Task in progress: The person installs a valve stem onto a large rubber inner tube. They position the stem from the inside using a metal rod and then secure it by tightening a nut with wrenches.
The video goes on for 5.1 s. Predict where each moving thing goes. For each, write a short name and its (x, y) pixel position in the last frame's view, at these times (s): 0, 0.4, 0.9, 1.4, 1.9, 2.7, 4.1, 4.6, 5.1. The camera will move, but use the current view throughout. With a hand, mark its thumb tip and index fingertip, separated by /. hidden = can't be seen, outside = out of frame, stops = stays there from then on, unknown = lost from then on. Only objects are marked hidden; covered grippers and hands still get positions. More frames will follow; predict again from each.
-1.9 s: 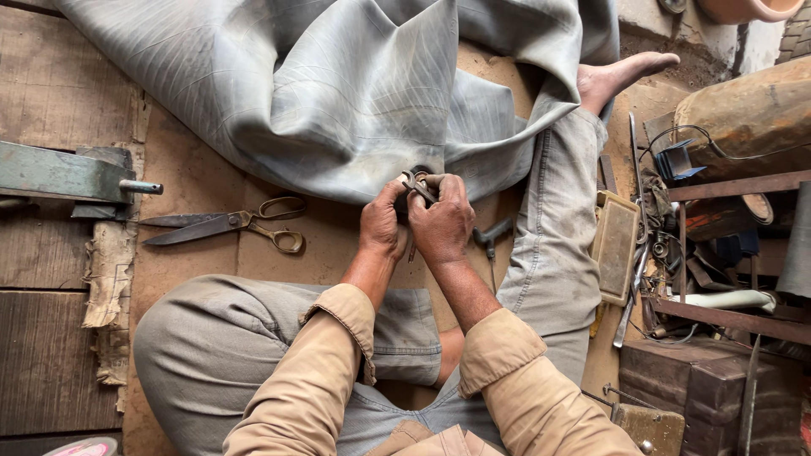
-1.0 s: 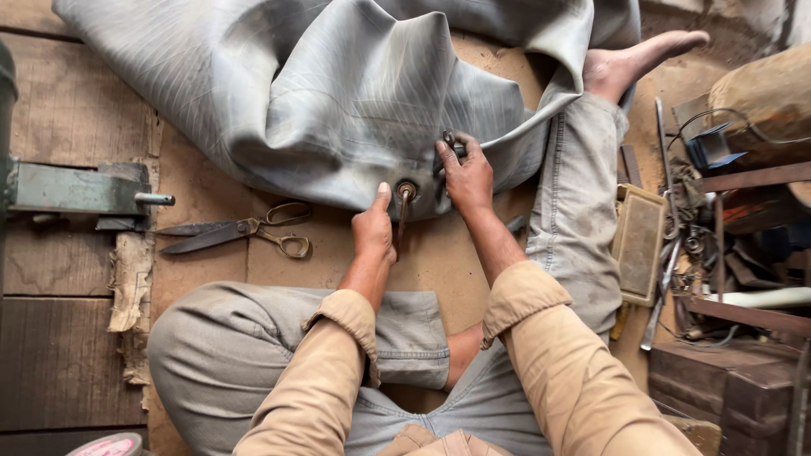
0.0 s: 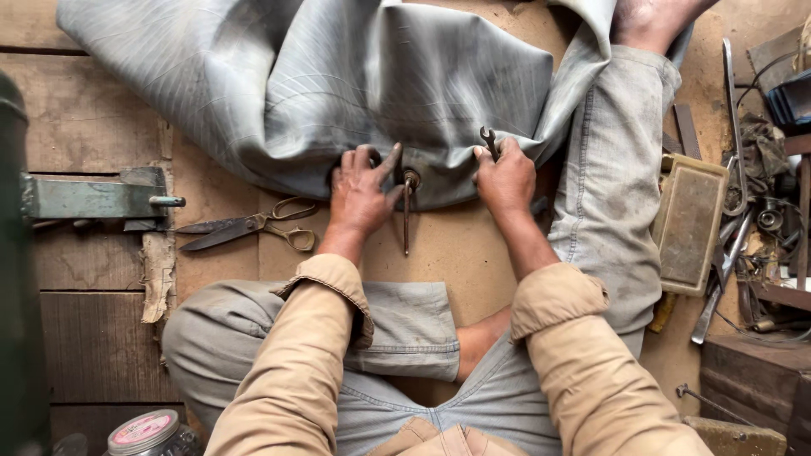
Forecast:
large grey rubber inner tube: (355, 76) (347, 85) (353, 95) (360, 88) (352, 86) (365, 84) (365, 85) (361, 98) (361, 99)
small open-ended wrench: (490, 144) (503, 123) (431, 135) (435, 122) (521, 46) (563, 81) (449, 157) (443, 159) (443, 151)
long metal valve stem: (407, 215) (407, 215) (410, 216) (412, 212) (407, 217) (417, 203) (425, 205) (422, 205) (419, 201)
left hand: (404, 189)/(402, 147) (406, 190)/(415, 151) (407, 190)/(418, 153) (413, 164)/(404, 142) (415, 165)/(376, 140) (421, 154)/(384, 137) (412, 163)/(393, 151) stops
right hand: (476, 148)/(488, 155) (486, 111)/(488, 115) (412, 150)/(435, 144) (416, 131)/(441, 131) (489, 65)/(537, 43) (568, 80)/(593, 60) (433, 168)/(440, 183) (428, 168)/(435, 181) (426, 166)/(434, 182)

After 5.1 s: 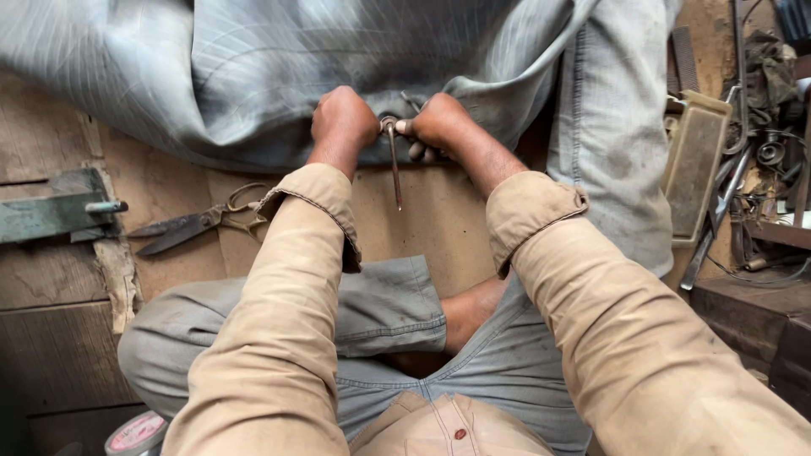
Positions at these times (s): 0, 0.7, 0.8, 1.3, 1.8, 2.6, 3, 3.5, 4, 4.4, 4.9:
large grey rubber inner tube: (310, 57) (304, 64) (303, 66) (307, 54) (304, 53) (299, 39) outside (299, 16) (305, 19) (312, 21) (312, 25)
small open-ended wrench: (414, 106) (416, 109) (416, 112) (419, 119) (442, 210) hidden hidden (439, 211) stops
left hand: (373, 126)/(354, 116) (378, 126)/(376, 118) (378, 129)/(380, 121) (386, 146)/(385, 129) (392, 146)/(384, 130) (381, 150)/(384, 126) (377, 145)/(376, 118) (383, 146)/(379, 129) (384, 145)/(379, 129) (380, 140)/(378, 126) (379, 137)/(377, 125)
right hand: (397, 127)/(408, 144) (398, 128)/(409, 141) (398, 129)/(409, 142) (400, 137)/(411, 146) (429, 174)/(439, 172) (380, 131)/(400, 126) (377, 129)/(395, 123) (397, 143)/(395, 127) (389, 143)/(387, 130) stops

